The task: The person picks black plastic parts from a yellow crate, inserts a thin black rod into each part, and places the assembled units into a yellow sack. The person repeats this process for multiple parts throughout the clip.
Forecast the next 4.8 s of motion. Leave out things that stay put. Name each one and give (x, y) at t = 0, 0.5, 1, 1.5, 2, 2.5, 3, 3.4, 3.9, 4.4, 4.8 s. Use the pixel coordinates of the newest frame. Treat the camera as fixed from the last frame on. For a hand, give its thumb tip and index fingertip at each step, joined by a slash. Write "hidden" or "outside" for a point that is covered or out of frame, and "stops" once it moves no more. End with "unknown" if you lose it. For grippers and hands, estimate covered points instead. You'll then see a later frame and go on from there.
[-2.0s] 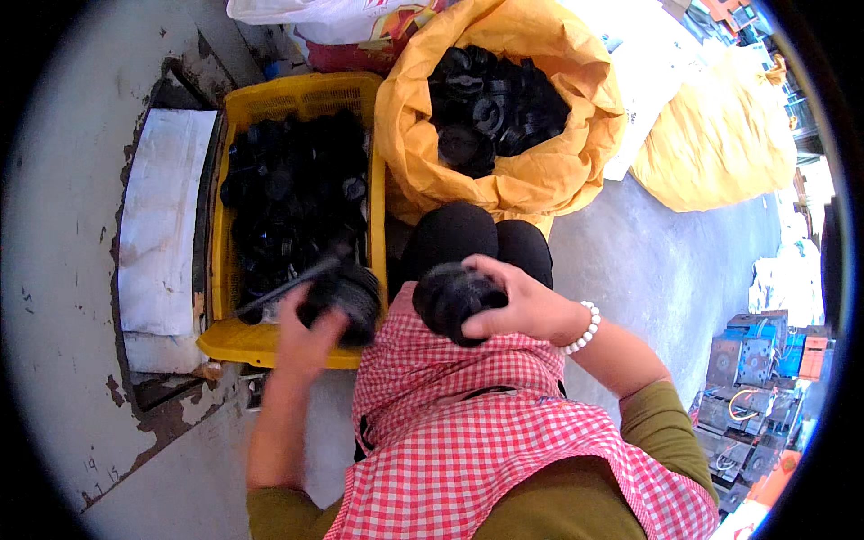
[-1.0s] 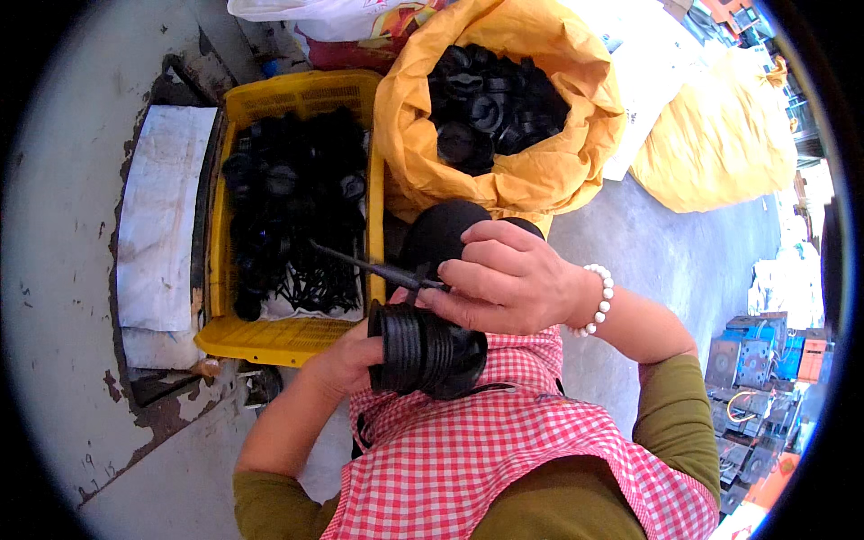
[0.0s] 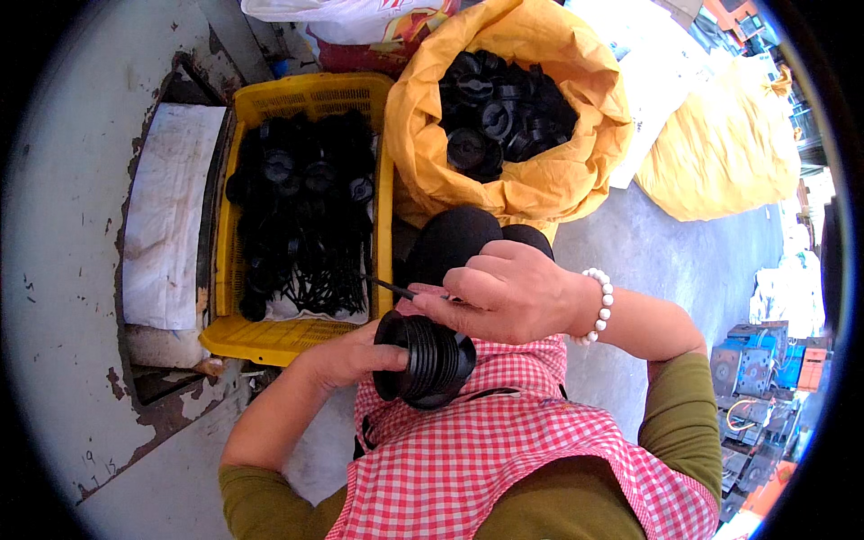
black ribbed plastic caps: (412, 358) (369, 282) (499, 96) hidden hidden hidden hidden hidden hidden hidden hidden
black ribbed plastic caps: (456, 367) (358, 238) (474, 80) hidden hidden hidden hidden hidden hidden hidden hidden
black ribbed plastic caps: hidden hidden hidden hidden hidden (292, 311) (350, 331) (390, 338) (380, 367) (340, 267) (398, 340)
black ribbed plastic caps: hidden hidden hidden hidden hidden hidden (401, 265) (410, 262) (436, 291) (477, 380) (450, 283)
thin black plastic rod: hidden hidden hidden hidden hidden hidden (352, 271) (362, 280) (374, 292) (424, 416) (446, 254)
left hand: (412, 361)/(435, 329) (370, 294)/(350, 250) (503, 97)/(472, 81) (350, 248)/(326, 244) (319, 265)/(292, 246) (283, 309)/(288, 301) (348, 323)/(350, 293) (391, 336)/(387, 301) (365, 353)/(397, 316) (328, 275)/(320, 240) (412, 312)/(415, 269)

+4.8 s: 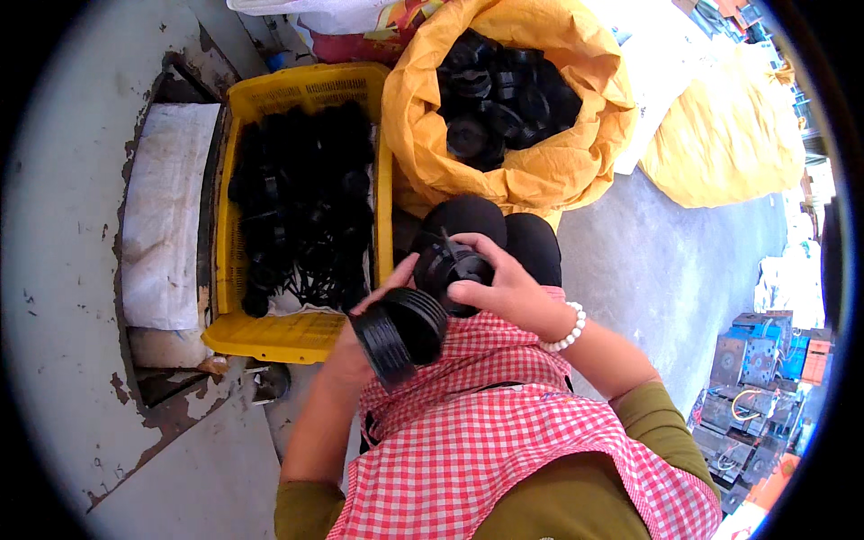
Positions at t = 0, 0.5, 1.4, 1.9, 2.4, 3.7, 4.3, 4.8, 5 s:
black ribbed plastic caps: (400, 335) (370, 333) (400, 296) (427, 257) (459, 219) hidden hidden hidden hidden
black ribbed plastic caps: (452, 275) (460, 321) (372, 243) (407, 203) (408, 154) hidden hidden hidden hidden
thin black plastic rod: (447, 246) (463, 255) (747, 213) hidden hidden hidden hidden hidden hidden
black ribbed plastic caps: hidden hidden hidden hidden hidden hidden hidden (330, 250) (399, 268)
black ribbed plastic caps: hidden hidden hidden hidden hidden hidden hidden (345, 214) (416, 209)
left hand: (413, 306)/(416, 261) (442, 339)/(429, 320) (404, 312)/(378, 273) (437, 269)/(408, 228) (477, 225)/(433, 180) (360, 262)/(350, 264) (354, 262)/(347, 253) (337, 251)/(325, 237) (410, 281)/(396, 249)
right hand: (450, 292)/(448, 245) (483, 252)/(436, 245) (759, 228)/(722, 182) (487, 131)/(471, 89) (538, 256)/(539, 223) (527, 271)/(523, 263) (523, 269)/(518, 263) (484, 264)/(485, 229) (443, 303)/(439, 228)

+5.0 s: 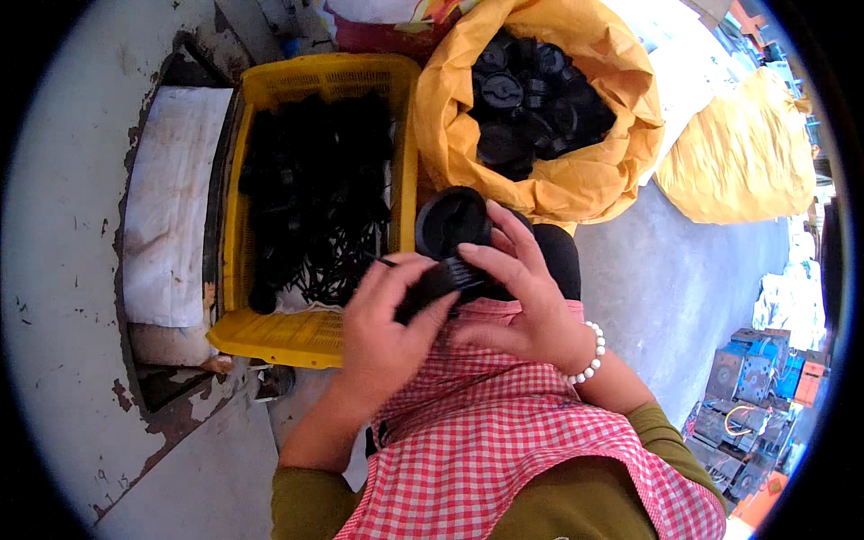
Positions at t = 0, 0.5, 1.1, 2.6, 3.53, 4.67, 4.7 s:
black ribbed plastic caps: (435, 286) (481, 339) (488, 333) (480, 345) (469, 352) (466, 365) (468, 363)
black ribbed plastic caps: (455, 224) (543, 293) (561, 290) (535, 270) (538, 264) (535, 363) (536, 363)
thin black plastic rod: hidden hidden (518, 358) hidden (473, 285) (446, 278) (452, 276)
left hand: (445, 300)/(432, 267) (480, 292)/(474, 269) (479, 315)/(488, 294) (488, 345)/(481, 287) (478, 349)/(484, 316) (486, 349)/(493, 332) (482, 346)/(493, 330)
right hand: (476, 322)/(479, 247) (550, 300)/(547, 283) (564, 292)/(568, 274) (539, 270)/(532, 230) (541, 278)/(539, 256) (583, 291)/(541, 256) (579, 301)/(547, 262)

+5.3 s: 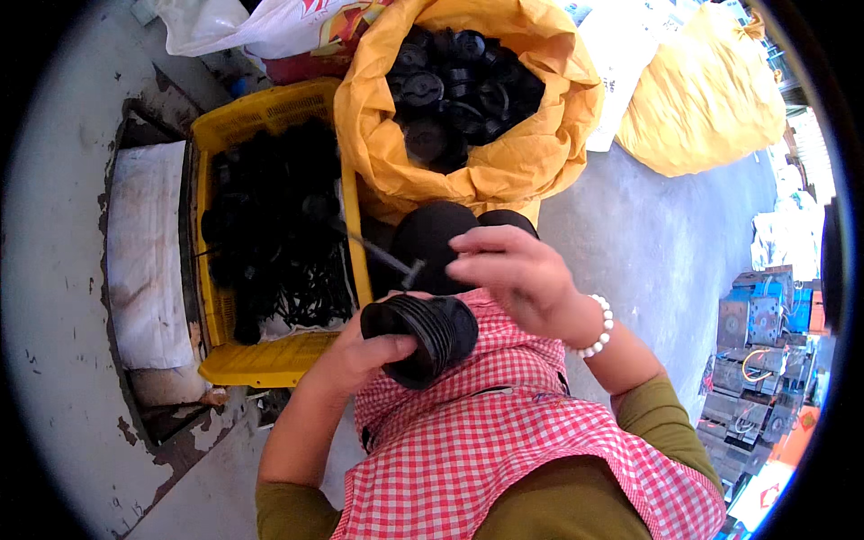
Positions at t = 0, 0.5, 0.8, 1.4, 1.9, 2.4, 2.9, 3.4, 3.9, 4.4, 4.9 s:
black ribbed plastic caps: (408, 339) (412, 349) (343, 308) hidden hidden hidden hidden hidden hidden hidden hidden
black ribbed plastic caps: (452, 331) (435, 372) (336, 276) hidden hidden hidden hidden hidden hidden hidden hidden
thin black plastic rod: (382, 255) (420, 302) (762, 87) hidden hidden hidden hidden hidden hidden hidden hidden
black ribbed plastic caps: hidden hidden hidden hidden hidden (261, 292) (280, 278) (398, 294) (423, 333) (406, 340) (445, 354)
black ribbed plastic caps: hidden hidden hidden hidden hidden hidden (373, 274) (487, 314) (499, 304) (476, 276) (471, 274)
thin black plastic rod: hidden hidden hidden hidden hidden hidden (341, 288) (455, 352) (467, 334) (428, 286) (428, 285)
left hand: (414, 349)/(431, 300) (418, 369)/(421, 314) (359, 313)/(334, 270) (472, 91)/(403, 64) (271, 303)/(246, 288) (288, 304)/(276, 293) (262, 282)/(280, 257) (351, 299)/(390, 283) (434, 340)/(408, 277) (406, 324)/(410, 298) (457, 352)/(454, 324)
right hand: (489, 267)/(464, 253) (462, 325)/(438, 308) (670, 81)/outside (539, 143)/(553, 88) (534, 267)/(528, 254) (515, 270)/(510, 261) (409, 335)/(385, 260) (486, 322)/(481, 295) (494, 290)/(478, 273) (490, 353)/(479, 312) (485, 301)/(471, 289)

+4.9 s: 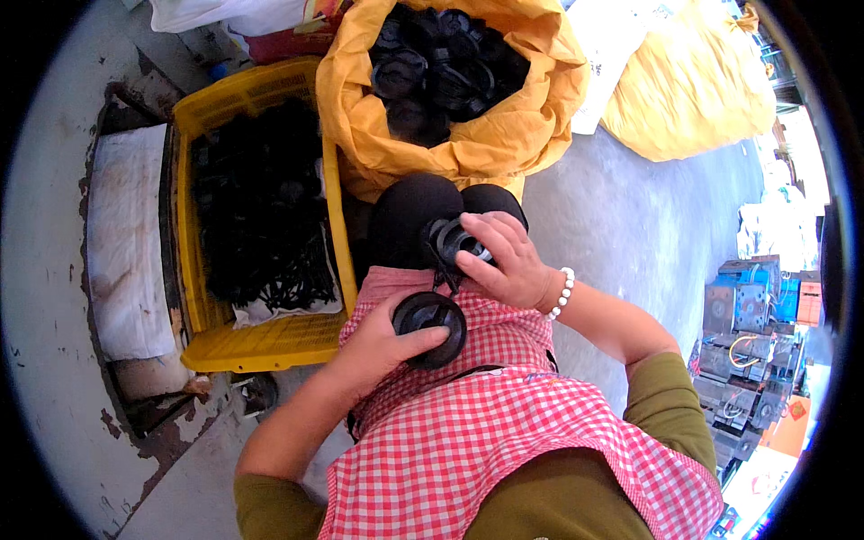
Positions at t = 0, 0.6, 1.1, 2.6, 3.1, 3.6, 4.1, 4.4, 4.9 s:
black ribbed plastic caps: (429, 329) (417, 338) (398, 322) (398, 344) (299, 252) (363, 180) hidden hidden hidden
black ribbed plastic caps: (455, 246) (458, 240) (462, 274) (444, 347) (249, 234) (296, 126) hidden hidden hidden
thin black plastic rod: (410, 257) (409, 256) hidden (365, 264) (495, 315) hidden hidden hidden hidden
left hand: (441, 327)/(439, 299) (418, 338)/(428, 310) (400, 297)/(401, 260) (400, 338)/(414, 284) (304, 274)/(272, 245) (373, 166)/(308, 135) (318, 167)/(305, 164) (253, 262)/(234, 276) (258, 268)/(247, 271)
right hand: (470, 274)/(455, 260) (467, 264)/(447, 234) (461, 304)/(446, 245) (439, 278)/(388, 288) (453, 242)/(460, 262) unknown

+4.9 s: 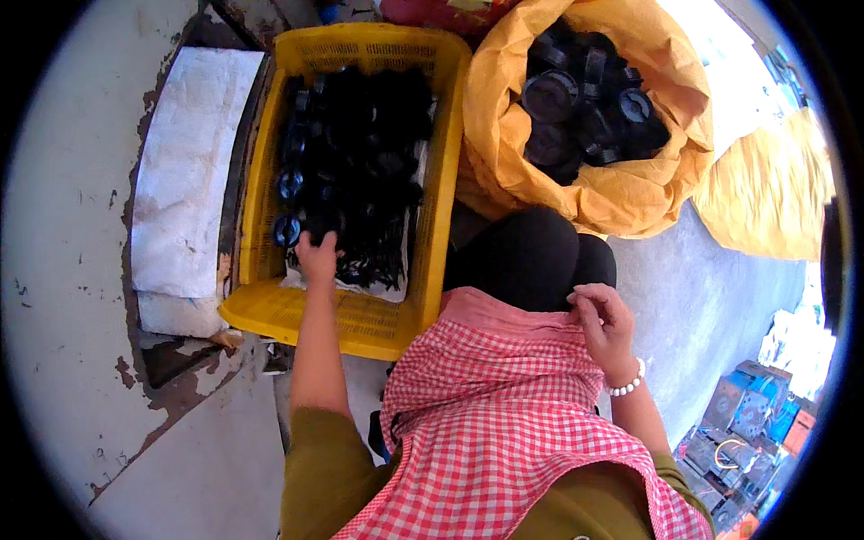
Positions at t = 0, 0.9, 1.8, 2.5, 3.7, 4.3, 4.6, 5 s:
black ribbed plastic caps: (320, 224) (477, 325) (522, 389) (492, 394) (531, 387) (466, 355) (538, 376) (484, 348)
black ribbed plastic caps: hidden (608, 303) (572, 304) (562, 308) (550, 315) (548, 380) (527, 317) hidden
thin black plastic rod: hidden (551, 361) (572, 358) (513, 328) (554, 315) (604, 340) (589, 291) hidden
left hand: (326, 233)/(311, 232) (467, 351)/(453, 300) (511, 400)/(513, 320) (507, 384)/(521, 324) (530, 398)/(541, 345) (512, 377)/(525, 340) (517, 376)/(537, 342) (485, 355)/(494, 302)
right hand: (581, 300)/(577, 289) (602, 308)/(603, 270) (581, 291)/(560, 280) (571, 333)/(561, 313) (552, 332)/(550, 296) (580, 354)/(576, 318) (582, 292)/(573, 319) (586, 360)/(574, 347)

